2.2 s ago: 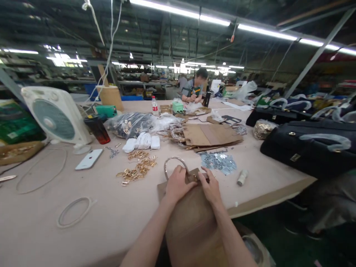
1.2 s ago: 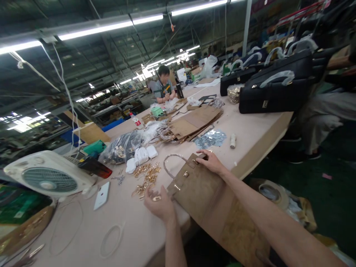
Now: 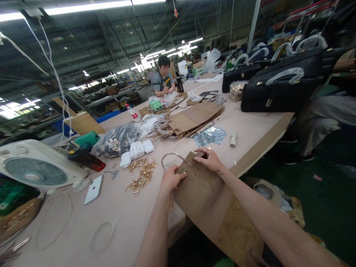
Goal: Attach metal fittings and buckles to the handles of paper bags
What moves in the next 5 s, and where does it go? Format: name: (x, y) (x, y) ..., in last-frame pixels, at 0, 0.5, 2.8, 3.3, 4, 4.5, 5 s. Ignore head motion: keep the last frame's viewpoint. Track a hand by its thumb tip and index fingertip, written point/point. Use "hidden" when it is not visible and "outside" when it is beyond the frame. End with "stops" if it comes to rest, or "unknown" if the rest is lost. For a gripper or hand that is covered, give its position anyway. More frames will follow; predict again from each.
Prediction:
brown bag panel with handle: (216, 208) (218, 207) (218, 207) (218, 206) (214, 193) (215, 195) (218, 198)
left hand: (186, 175)/(184, 172) (184, 182)/(179, 167) (175, 180)/(167, 174) (174, 182)/(170, 174) (183, 177)/(177, 169) (184, 178)/(177, 170) (184, 180)/(177, 171)
right hand: (196, 158)/(195, 153) (201, 168)/(198, 152) unknown

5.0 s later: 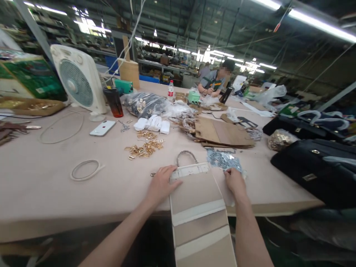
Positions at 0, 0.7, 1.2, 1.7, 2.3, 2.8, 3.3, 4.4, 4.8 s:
small silver metal plate: hidden hidden hidden hidden (232, 173) (234, 172) (212, 171) (206, 171) (205, 170)
left hand: (180, 182)/(178, 168) (201, 180)/(198, 166) (209, 173)/(207, 170) (208, 175)/(206, 171) (208, 175)/(207, 171) (208, 175)/(206, 172) (210, 177)/(205, 169) (208, 176)/(205, 170) (207, 175)/(206, 169)

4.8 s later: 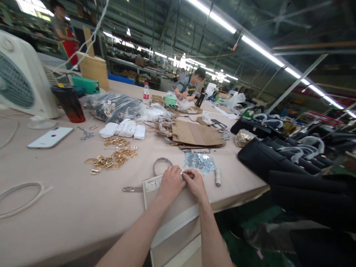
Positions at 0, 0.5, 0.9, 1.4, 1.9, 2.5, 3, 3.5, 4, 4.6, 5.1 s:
small silver metal plate: hidden hidden hidden (201, 166) (193, 170) (170, 175) (167, 175) (165, 177) stops
left hand: (184, 179)/(183, 173) (165, 191)/(165, 179) (156, 193)/(154, 182) (152, 196)/(151, 187) (151, 194)/(156, 187) (170, 188)/(168, 175) stops
right hand: (184, 174)/(183, 174) (205, 170)/(201, 167) (203, 165)/(204, 167) (200, 167)/(203, 168) (192, 171)/(191, 169) (172, 175)/(172, 177) (169, 176)/(167, 178) (168, 177)/(167, 179) (170, 177)/(168, 178) stops

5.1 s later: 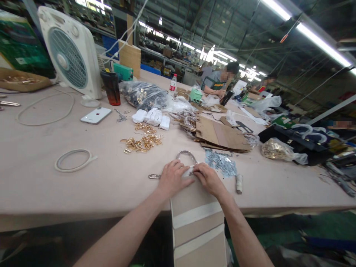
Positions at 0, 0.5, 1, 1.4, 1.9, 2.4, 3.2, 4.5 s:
brown bag panel with handle: (198, 225) (196, 226) (197, 225) (198, 226) (199, 227) (200, 224) (202, 225) (201, 232)
left hand: (192, 181)/(191, 168) (192, 181)/(191, 169) (192, 180)/(190, 168) (192, 180)/(191, 168) (192, 178)/(191, 168) (192, 178)/(191, 167) (192, 178)/(191, 167) (179, 188)/(177, 174)
right hand: (196, 172)/(193, 174) (198, 177)/(193, 177) (196, 173)/(192, 173) (195, 172)/(191, 172) (208, 174)/(206, 167) (232, 175)/(229, 172) (227, 178)/(225, 174) (226, 180)/(225, 179)

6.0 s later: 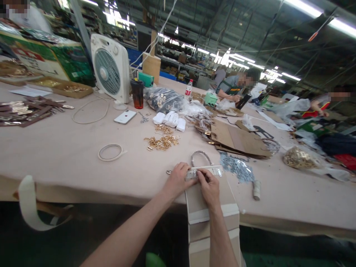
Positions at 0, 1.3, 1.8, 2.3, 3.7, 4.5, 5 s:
brown bag panel with handle: (207, 226) (205, 226) (217, 225) (217, 224) (214, 219) (213, 218) (212, 215)
small whitish cylindrical tool: (256, 190) (256, 190) (259, 189) (258, 189) (229, 177) (225, 176) (219, 170)
left hand: (196, 180)/(193, 172) (193, 179)/(193, 172) (195, 179)/(196, 170) (195, 180)/(200, 172) (221, 183)/(225, 174) (221, 184)/(224, 174) (220, 182)/(219, 167)
right hand: (200, 173)/(197, 171) (196, 173)/(195, 172) (261, 184)/(267, 184) (270, 186)/(261, 183) (256, 168)/(248, 168) (254, 169)/(242, 171) (231, 153)/(226, 159)

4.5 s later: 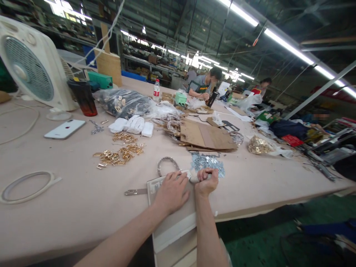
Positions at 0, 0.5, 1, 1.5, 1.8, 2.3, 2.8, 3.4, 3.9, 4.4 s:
brown bag panel with handle: (179, 240) (178, 236) (178, 239) (178, 239) (178, 239) (178, 238) (178, 240) (181, 250) (176, 260) (178, 256)
small whitish cylindrical tool: (199, 178) (190, 172) (199, 174) (187, 172) (187, 174) (189, 172) (195, 177) (195, 188) (188, 193) (187, 191)
left hand: (189, 192)/(191, 181) (188, 190)/(186, 174) (190, 189)/(184, 171) (190, 190)/(183, 171) (189, 189)/(183, 171) (189, 189)/(183, 171) (190, 189)/(183, 171) (177, 194)/(176, 176) (166, 196)/(173, 187) (167, 192)/(172, 188)
right hand: (217, 170)/(207, 174) (195, 156)/(192, 163) (216, 165)/(209, 169) (189, 151)/(188, 159) (192, 156)/(190, 164) (198, 158)/(195, 168) (205, 164)/(200, 173) (205, 173)/(197, 178) (199, 178)/(191, 181) (201, 176)/(193, 180)

